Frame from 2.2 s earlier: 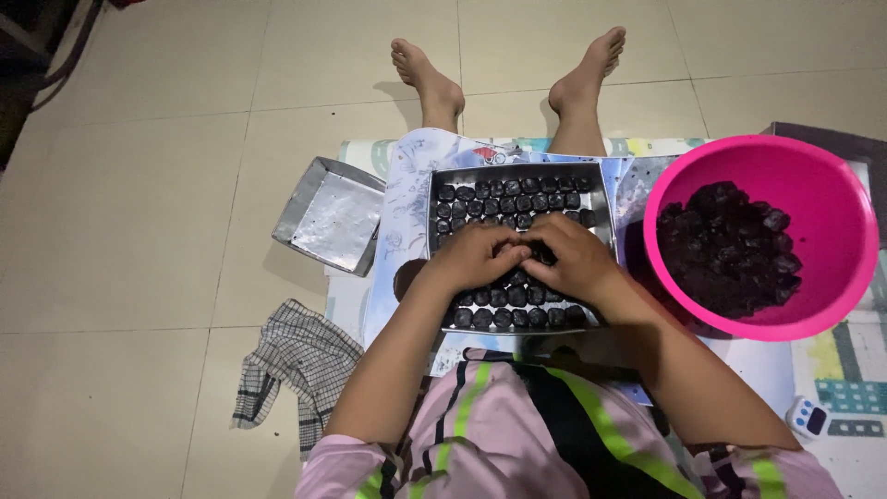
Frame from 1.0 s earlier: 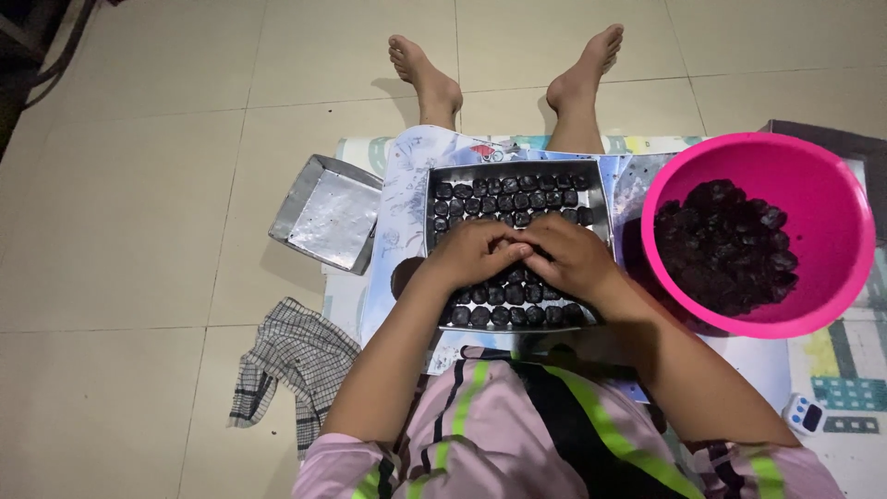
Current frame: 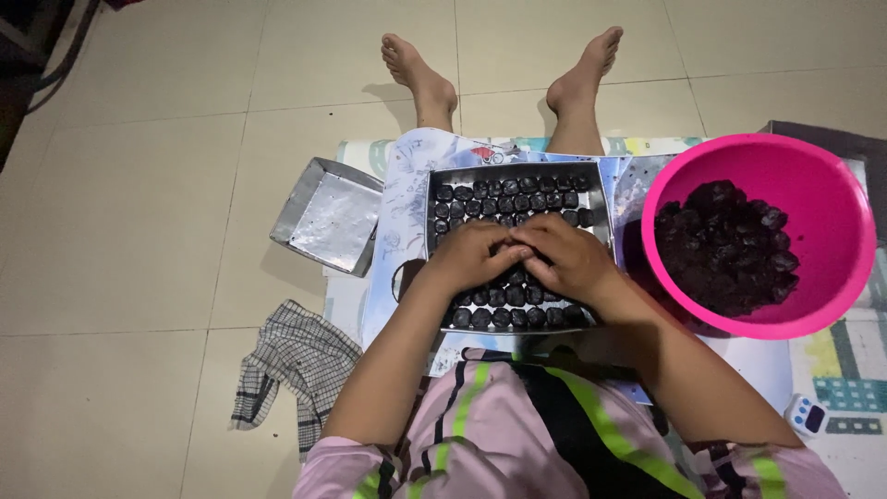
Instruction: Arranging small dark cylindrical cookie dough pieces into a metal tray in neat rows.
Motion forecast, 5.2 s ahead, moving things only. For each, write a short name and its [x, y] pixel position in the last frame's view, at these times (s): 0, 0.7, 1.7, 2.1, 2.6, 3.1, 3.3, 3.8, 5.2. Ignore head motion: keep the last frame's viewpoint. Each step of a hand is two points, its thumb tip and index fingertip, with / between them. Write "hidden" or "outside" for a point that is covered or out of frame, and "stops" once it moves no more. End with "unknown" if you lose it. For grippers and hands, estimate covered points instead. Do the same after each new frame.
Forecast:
small dark cookie dough piece: [538, 254] [534, 253] [522, 235] [518, 240] [517, 242] [517, 242] [516, 243] [517, 242] [524, 231]
left hand: [519, 256]/[513, 250] [515, 255]/[509, 253] [512, 241]/[511, 243] [515, 256]/[513, 241] [514, 257]/[515, 242] [511, 256]/[514, 244] [517, 258]/[515, 244] [517, 255]/[513, 243] [511, 241]/[513, 228]
right hand: [523, 253]/[517, 239] [519, 258]/[517, 240] [531, 241]/[522, 229] [529, 241]/[522, 233] [526, 247]/[523, 238] [528, 245]/[519, 233] [531, 243]/[521, 232] [531, 242]/[519, 232] [538, 235]/[532, 228]

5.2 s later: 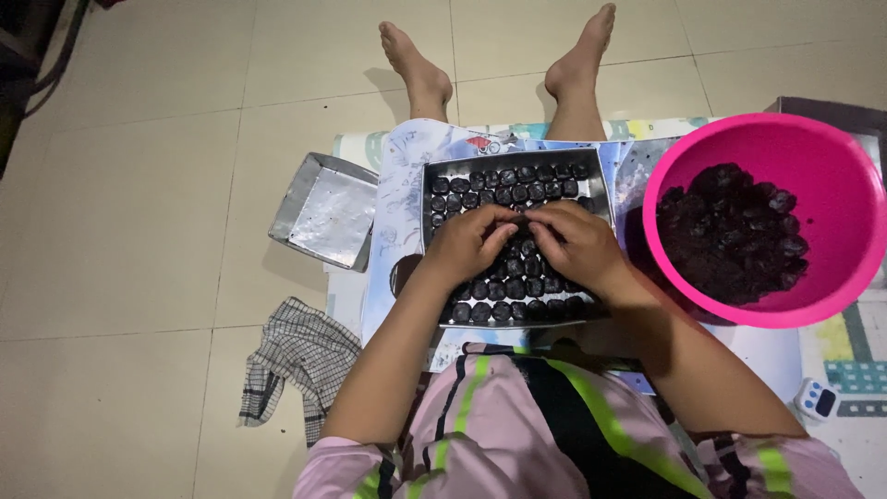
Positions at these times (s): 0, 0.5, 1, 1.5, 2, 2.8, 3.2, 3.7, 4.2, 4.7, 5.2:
small dark cookie dough piece: [523, 222] [521, 227] [526, 238] [528, 239] [516, 241] [526, 239] [529, 239] [519, 232] [526, 239] [523, 235] [521, 233]
left hand: [510, 233]/[511, 219] [510, 235]/[515, 226] [510, 236]/[510, 228] [516, 244]/[511, 240] [512, 244]/[513, 237] [519, 245]/[514, 237] [515, 240]/[514, 235] [512, 242]/[518, 227] [513, 240]/[522, 232] stops
right hand: [537, 226]/[530, 219] [534, 228]/[526, 223] [524, 247]/[517, 226] [519, 250]/[520, 221] [528, 250]/[513, 232] [525, 248]/[518, 228] [520, 247]/[519, 225] [519, 245]/[533, 239] [516, 250]/[537, 247] [520, 246]/[535, 247] [532, 237]/[533, 243]

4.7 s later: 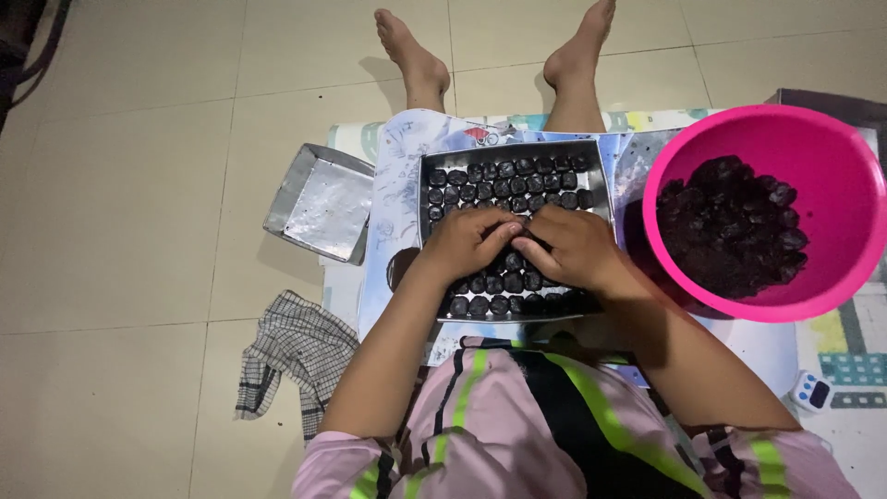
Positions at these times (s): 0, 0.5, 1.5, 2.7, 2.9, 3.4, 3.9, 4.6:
left hand: [514, 228]/[518, 224] [513, 237]/[516, 228] [513, 237]/[515, 234] [509, 230]/[507, 222] [512, 237]/[512, 215] [510, 237]/[515, 206] [509, 237]/[513, 214] [510, 237]/[513, 216]
right hand: [521, 240]/[536, 241] [532, 231]/[534, 237] [532, 232]/[529, 227] [528, 236]/[523, 211] stops

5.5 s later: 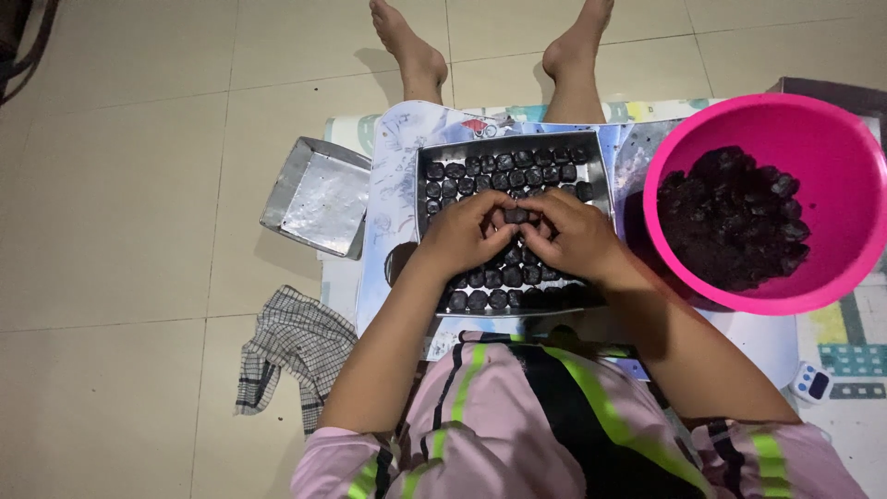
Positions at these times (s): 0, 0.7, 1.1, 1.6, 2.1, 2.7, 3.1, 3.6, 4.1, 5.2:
small dark cookie dough piece: [516, 216] [515, 216] [515, 216] [516, 215] [524, 221] [528, 223] stops
left hand: [507, 233]/[509, 208] [509, 234]/[508, 210] [508, 234]/[508, 209] [508, 233]/[506, 200] [511, 227]/[507, 219] [512, 229]/[509, 224] [516, 233]/[504, 228] [516, 235]/[495, 238] [512, 234]/[500, 239] [516, 235]/[508, 233]

